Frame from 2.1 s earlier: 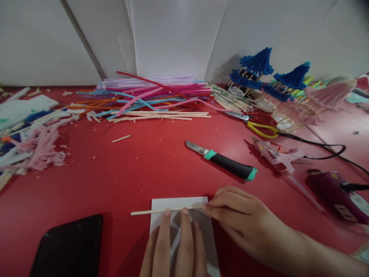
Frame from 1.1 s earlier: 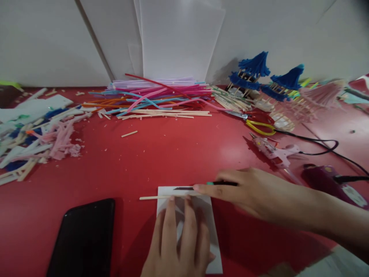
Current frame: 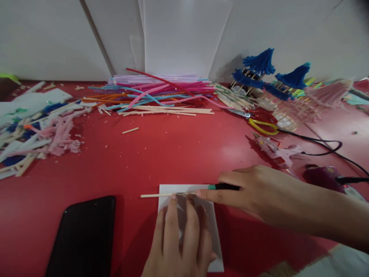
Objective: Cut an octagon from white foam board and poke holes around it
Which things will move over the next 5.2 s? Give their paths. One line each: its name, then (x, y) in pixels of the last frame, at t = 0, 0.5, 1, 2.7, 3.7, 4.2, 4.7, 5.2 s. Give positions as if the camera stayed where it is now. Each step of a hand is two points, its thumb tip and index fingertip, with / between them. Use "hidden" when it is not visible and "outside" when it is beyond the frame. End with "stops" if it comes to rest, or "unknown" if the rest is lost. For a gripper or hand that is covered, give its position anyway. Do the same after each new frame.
black and teal utility knife: (225, 188) (225, 188) hidden (229, 137) (237, 151) (245, 156) (245, 163) (243, 169)
long wooden stick: (187, 195) (187, 195) (187, 195) hidden (161, 134) (161, 134) (160, 129) (160, 116)

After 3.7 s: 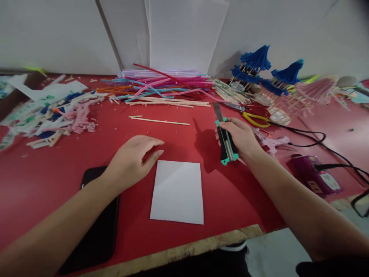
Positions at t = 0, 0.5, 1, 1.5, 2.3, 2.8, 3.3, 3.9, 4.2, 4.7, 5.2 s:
black and teal utility knife: (224, 136) (229, 141) (227, 145) (225, 150) (215, 179) (216, 178) (213, 181) (214, 181) (212, 182) (211, 181) (211, 176)
long wooden stick: (160, 122) (160, 122) (159, 117) (159, 106) stops
left hand: (161, 149)/(162, 145) (151, 143)/(154, 141) (168, 126)/(169, 123) (187, 229)/(191, 183) (195, 211)/(194, 181) (191, 211)/(191, 178) (188, 215)/(189, 178) (190, 213)/(188, 178) (189, 211)/(189, 179) (188, 211)/(190, 176) (190, 212)/(190, 175)
right hand: (218, 123)/(221, 124) (222, 126)/(222, 123) (217, 131)/(217, 131) (217, 140)/(212, 129) (213, 179)/(193, 165) (213, 179)/(192, 166) (211, 180)/(192, 166) (211, 181)/(192, 167) (208, 180)/(190, 166) (206, 178)/(189, 167) (203, 175)/(185, 169)

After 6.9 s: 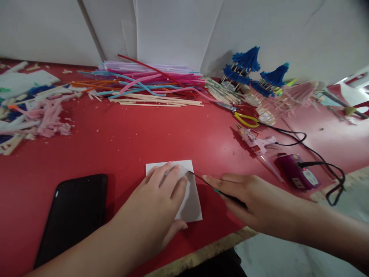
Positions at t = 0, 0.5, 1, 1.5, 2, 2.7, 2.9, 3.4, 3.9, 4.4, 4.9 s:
white foam board: (172, 193) (172, 192) (169, 197) (170, 196) (170, 197) (169, 197) (168, 197) stops
black and teal utility knife: (228, 197) (238, 197) (213, 186) (211, 186) (214, 188) (232, 200) (236, 200) (215, 194) (210, 190) (208, 193) (208, 192)
white foam triangle offcut: hidden (195, 160) (197, 153) stops
left hand: (186, 220)/(186, 182) (187, 220)/(186, 180) (186, 221)/(183, 182) (185, 221)/(182, 181) (187, 222)/(183, 181) (188, 221)/(186, 178) (185, 220)/(182, 178) (183, 211)/(178, 174) (182, 204)/(177, 171) stops
right hand: (225, 196)/(200, 179) (232, 197)/(209, 179) (209, 188)/(189, 170) (206, 187)/(184, 173) (212, 189)/(186, 177) (229, 200)/(201, 186) (232, 200)/(205, 185) (209, 195)/(187, 177) (204, 191)/(179, 174) stops

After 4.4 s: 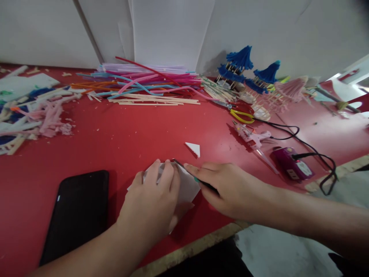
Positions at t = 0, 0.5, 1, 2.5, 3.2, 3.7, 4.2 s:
black and teal utility knife: (206, 185) (205, 184) (210, 191) (232, 208) (217, 200) (232, 213) (215, 166)
thin white foam sliver: hidden hidden hidden (188, 174) (187, 174) (191, 175) (194, 150)
left hand: (181, 195)/(176, 167) (181, 196)/(176, 166) (179, 192)/(177, 168) (179, 201)/(174, 169) (179, 200)/(175, 169) (177, 200)/(173, 169) (166, 200)/(160, 172)
right hand: (200, 184)/(180, 169) (200, 185)/(179, 169) (207, 191)/(184, 173) (227, 205)/(204, 185) (215, 201)/(190, 181) (230, 210)/(205, 190) (210, 166)/(193, 150)

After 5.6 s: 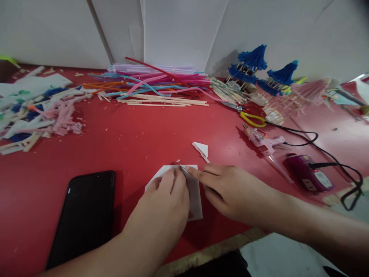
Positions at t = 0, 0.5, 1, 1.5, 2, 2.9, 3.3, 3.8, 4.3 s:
black and teal utility knife: (210, 189) (214, 188) (233, 202) (242, 208) (225, 180) (215, 192) (213, 191) (219, 198) (243, 225)
white foam triangle offcut: hidden hidden hidden (196, 169) (199, 147) stops
left hand: (180, 196)/(187, 174) (180, 196)/(186, 174) (180, 199)/(185, 177) (179, 203)/(181, 177) (178, 209)/(178, 173) (188, 205)/(185, 175) (188, 205)/(187, 175) (190, 205)/(188, 174) (190, 209)/(186, 175)
right hand: (206, 185)/(185, 170) (211, 188)/(187, 175) (230, 205)/(205, 186) (236, 206)/(213, 186) (220, 178)/(202, 158) (209, 191)/(188, 170) (209, 189)/(186, 172) (216, 196)/(190, 179) (241, 223)/(209, 195)

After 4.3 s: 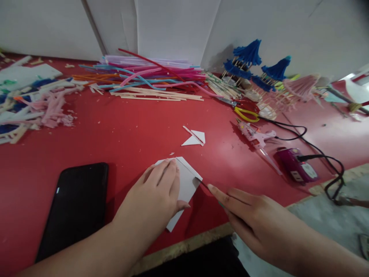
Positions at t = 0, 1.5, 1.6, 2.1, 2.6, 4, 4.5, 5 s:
black and teal utility knife: (232, 212) (206, 178) (206, 178) (203, 180) (207, 185) (215, 166) (211, 186) (209, 188)
left hand: (183, 200)/(179, 168) (175, 202)/(175, 174) (176, 201)/(177, 173) (183, 202)/(180, 169) (181, 199)/(179, 170) (171, 195)/(177, 170) (178, 189)/(179, 171) (174, 192)/(179, 170)
right hand: (230, 211)/(201, 186) (202, 177)/(183, 163) (201, 177)/(182, 164) (198, 176)/(180, 164) (203, 182)/(183, 169) (211, 167)/(197, 150) (207, 185)/(183, 168) (205, 186)/(183, 168)

